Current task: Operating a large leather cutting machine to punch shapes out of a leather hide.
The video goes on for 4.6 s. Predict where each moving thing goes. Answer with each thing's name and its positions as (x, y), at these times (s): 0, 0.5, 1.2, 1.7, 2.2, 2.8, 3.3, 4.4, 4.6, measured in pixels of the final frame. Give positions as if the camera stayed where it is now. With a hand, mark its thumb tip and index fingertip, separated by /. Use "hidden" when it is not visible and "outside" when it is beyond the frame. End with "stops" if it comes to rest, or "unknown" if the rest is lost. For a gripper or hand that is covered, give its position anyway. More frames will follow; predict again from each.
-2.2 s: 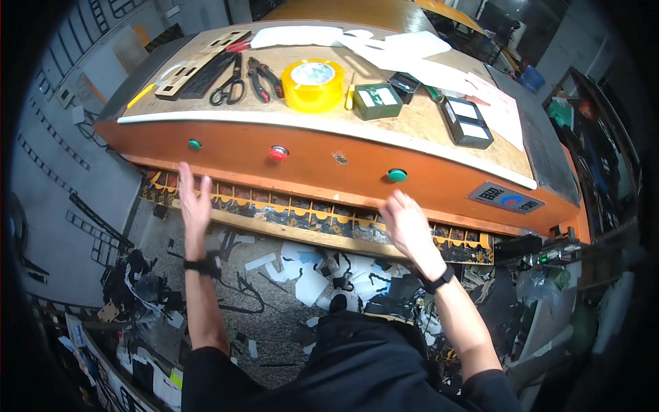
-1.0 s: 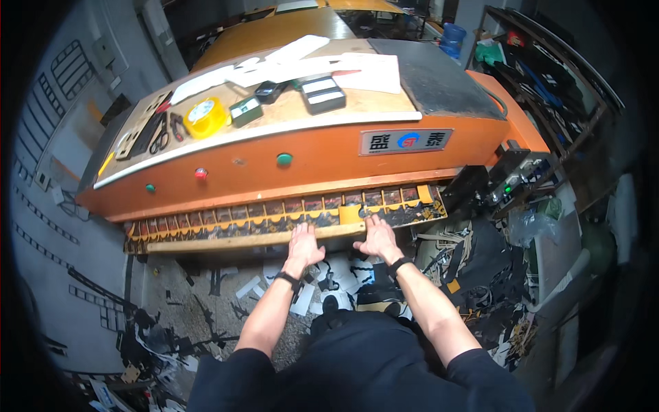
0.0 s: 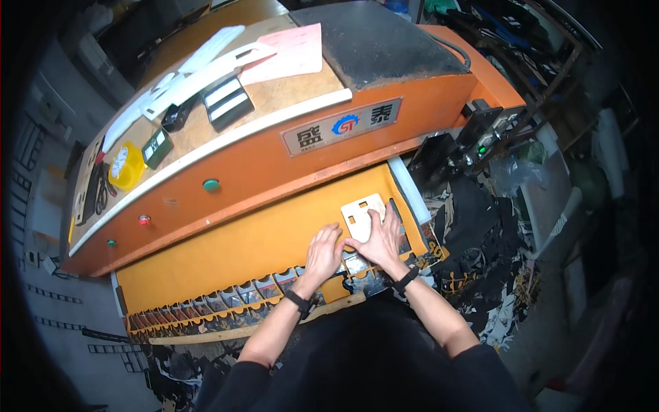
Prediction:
square wooden cutting die: (364, 217) (375, 227) (342, 248) (342, 247) (342, 247) (343, 246) (343, 247) (354, 244) (355, 243)
small yellow leather cutout: hidden hidden (373, 237) (372, 236) (372, 236) (338, 302) hidden hidden hidden
left hand: (343, 243)/(339, 232) (338, 259)/(326, 237) (336, 260)/(314, 234) (338, 259)/(314, 234) unknown
right hand: (350, 241)/(372, 210) (364, 250)/(385, 219) (367, 245)/(386, 231) (368, 248)/(384, 233) (368, 245)/(380, 227) (353, 283)/(355, 268) (360, 269)/(361, 237) (371, 269)/(371, 241) (370, 269)/(370, 241)

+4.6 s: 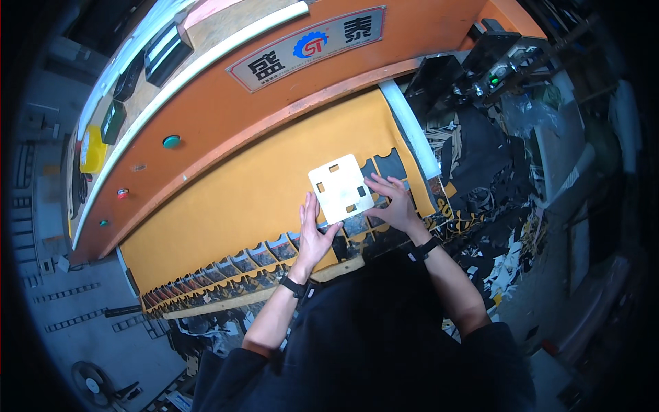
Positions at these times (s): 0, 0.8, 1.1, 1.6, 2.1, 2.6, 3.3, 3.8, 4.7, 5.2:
square wooden cutting die: (341, 188) (344, 181) (340, 172) (305, 142) stops
sliding cutting tray with wooden front rail: (283, 254) (283, 254) (283, 254) (275, 232) (266, 215) (240, 207) (217, 199) (217, 199) (232, 199) (225, 218)
large yellow leather hide: (255, 196) (255, 196) (255, 196) (249, 190) (222, 185) stops
right hand: (366, 214)/(365, 181) (363, 214)/(362, 182) (360, 208)/(360, 175) (361, 186)/(364, 149) (319, 216)/(319, 200) (305, 196)/(308, 178) (178, 178)/(182, 175) unknown

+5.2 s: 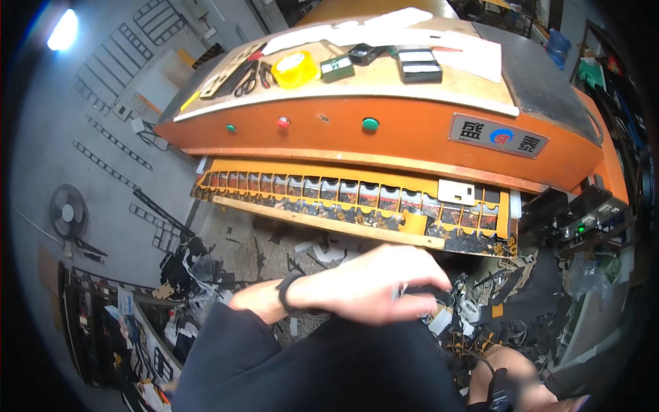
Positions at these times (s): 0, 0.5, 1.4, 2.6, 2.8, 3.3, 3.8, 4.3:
square wooden cutting die: (456, 193) (456, 193) (471, 204) (418, 207) (418, 207) (417, 206) (416, 205) (425, 209)
small yellow leather cutout: hidden hidden hidden (449, 217) (450, 213) (444, 221) (419, 222) (419, 222)
left hand: (430, 306)/(443, 286) (374, 247)/(399, 232) (414, 210)/(415, 189) (408, 210)/(402, 180) unknown

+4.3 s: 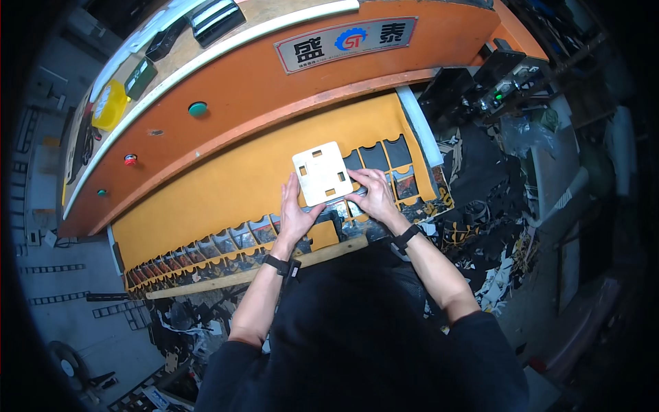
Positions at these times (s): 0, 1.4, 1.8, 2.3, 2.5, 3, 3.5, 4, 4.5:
square wooden cutting die: (322, 174) (323, 177) (328, 174) (331, 150) (331, 150) hidden hidden hidden hidden
sliding cutting tray with wooden front rail: (272, 235) (272, 235) (272, 235) (266, 223) (261, 232) (235, 242) (173, 301) (173, 301) (229, 274)
large yellow leather hide: (252, 181) (252, 181) (252, 181) (249, 183) (242, 190) (255, 241) stops
left hand: (322, 205)/(295, 172) (323, 209)/(300, 176) (327, 203)/(302, 172) (332, 185)/(300, 152) (329, 187)/(294, 152) (221, 256)/(216, 252) (115, 275)/(97, 273) (240, 272)/(203, 251) (255, 245)/(228, 231)
right hand: (347, 199)/(347, 171) (348, 200)/(349, 174) (353, 197)/(354, 169) (350, 211)/(361, 207) (351, 209)/(356, 205) (349, 190)/(356, 188) (210, 212)/(219, 208) (353, 202)/(357, 171) (339, 209)/(346, 166)

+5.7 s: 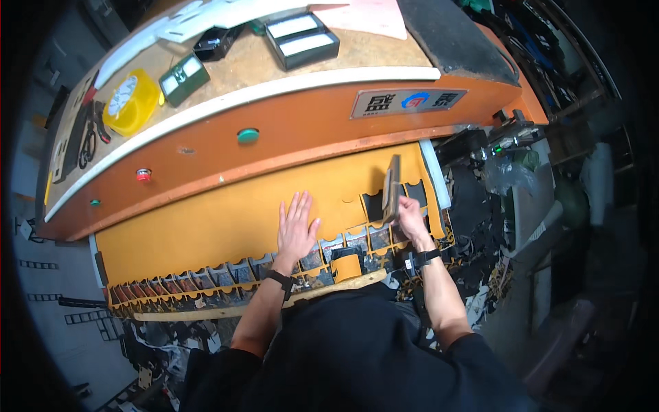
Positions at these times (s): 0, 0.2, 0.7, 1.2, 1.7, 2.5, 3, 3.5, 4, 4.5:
square wooden cutting die: (391, 191) (346, 209) (318, 232) (315, 229) (316, 230) (316, 231) (318, 230) (329, 228) stops
small yellow leather cutout: (352, 212) (352, 212) (352, 212) (354, 223) (355, 224) (351, 270) stops
left hand: (318, 220)/(310, 195) (304, 222)/(296, 199) (300, 227)/(290, 207) (298, 225)/(288, 205) unknown
right hand: (388, 206)/(384, 206) (368, 216)/(370, 218) (351, 223)/(365, 220) (349, 228)/(366, 219) (350, 221)/(361, 216) (354, 254)/(358, 237) (339, 255)/(343, 219) (346, 254)/(352, 219) stops

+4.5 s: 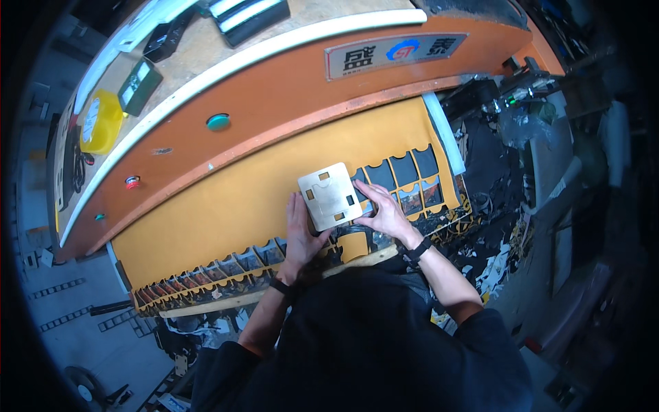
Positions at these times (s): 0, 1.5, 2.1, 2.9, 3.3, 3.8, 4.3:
square wooden cutting die: (329, 197) hidden hidden hidden (334, 222) (347, 226) (341, 256)
sliding cutting tray with wooden front rail: (280, 254) (249, 277) (235, 288) (268, 303) (295, 325) (315, 382) (315, 382)
left hand: (330, 228)/(301, 192) (227, 312)/(192, 317) (224, 306)/(208, 300) (312, 262)/(293, 249) (319, 274)/(307, 271) (312, 251)/(302, 239) (300, 284)/(272, 260)
right hand: (356, 223)/(356, 183) (361, 253)/(366, 226) (320, 276)/(303, 255) (315, 269)/(311, 236) (332, 261)/(331, 244) (372, 220)/(377, 215) (366, 252)/(369, 248)

